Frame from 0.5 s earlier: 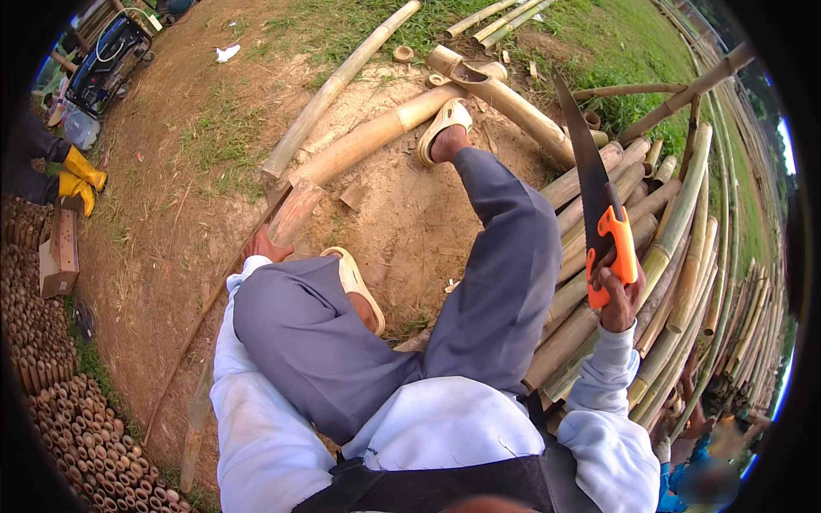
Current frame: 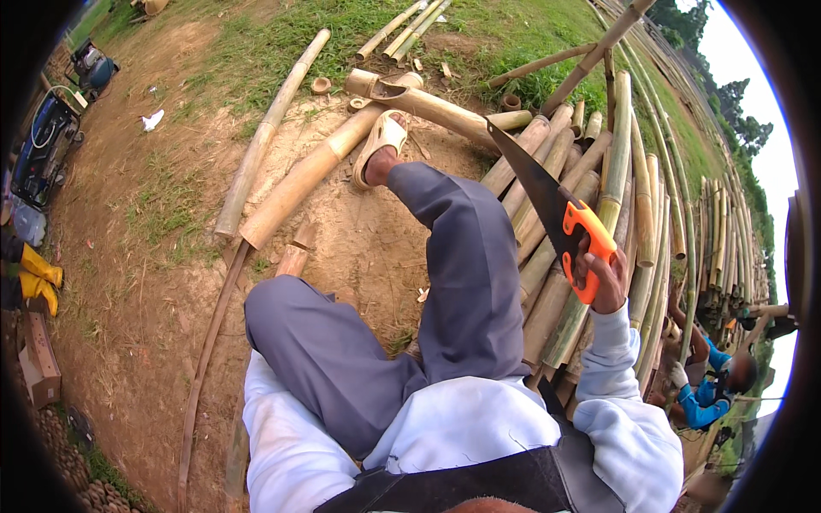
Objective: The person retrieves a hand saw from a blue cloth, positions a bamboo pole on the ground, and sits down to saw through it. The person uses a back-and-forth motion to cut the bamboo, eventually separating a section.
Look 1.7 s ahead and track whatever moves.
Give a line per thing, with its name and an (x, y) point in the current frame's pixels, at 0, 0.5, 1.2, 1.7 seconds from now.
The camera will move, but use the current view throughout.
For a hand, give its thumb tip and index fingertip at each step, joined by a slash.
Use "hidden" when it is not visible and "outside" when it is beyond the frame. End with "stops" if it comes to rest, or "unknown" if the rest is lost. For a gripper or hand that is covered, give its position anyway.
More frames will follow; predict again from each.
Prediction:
hand saw with orange handle: (558, 215) (518, 214) (475, 202) (452, 167)
short cut bamboo section: (290, 264) (270, 272) stops
left hand: (269, 324)/(252, 316) (238, 318)/(220, 311) (223, 268)/(214, 262) (235, 245)/(213, 235)
right hand: (588, 251)/(580, 240) (521, 254)/(519, 240) (463, 283)/(468, 267) (426, 227)/(431, 210)

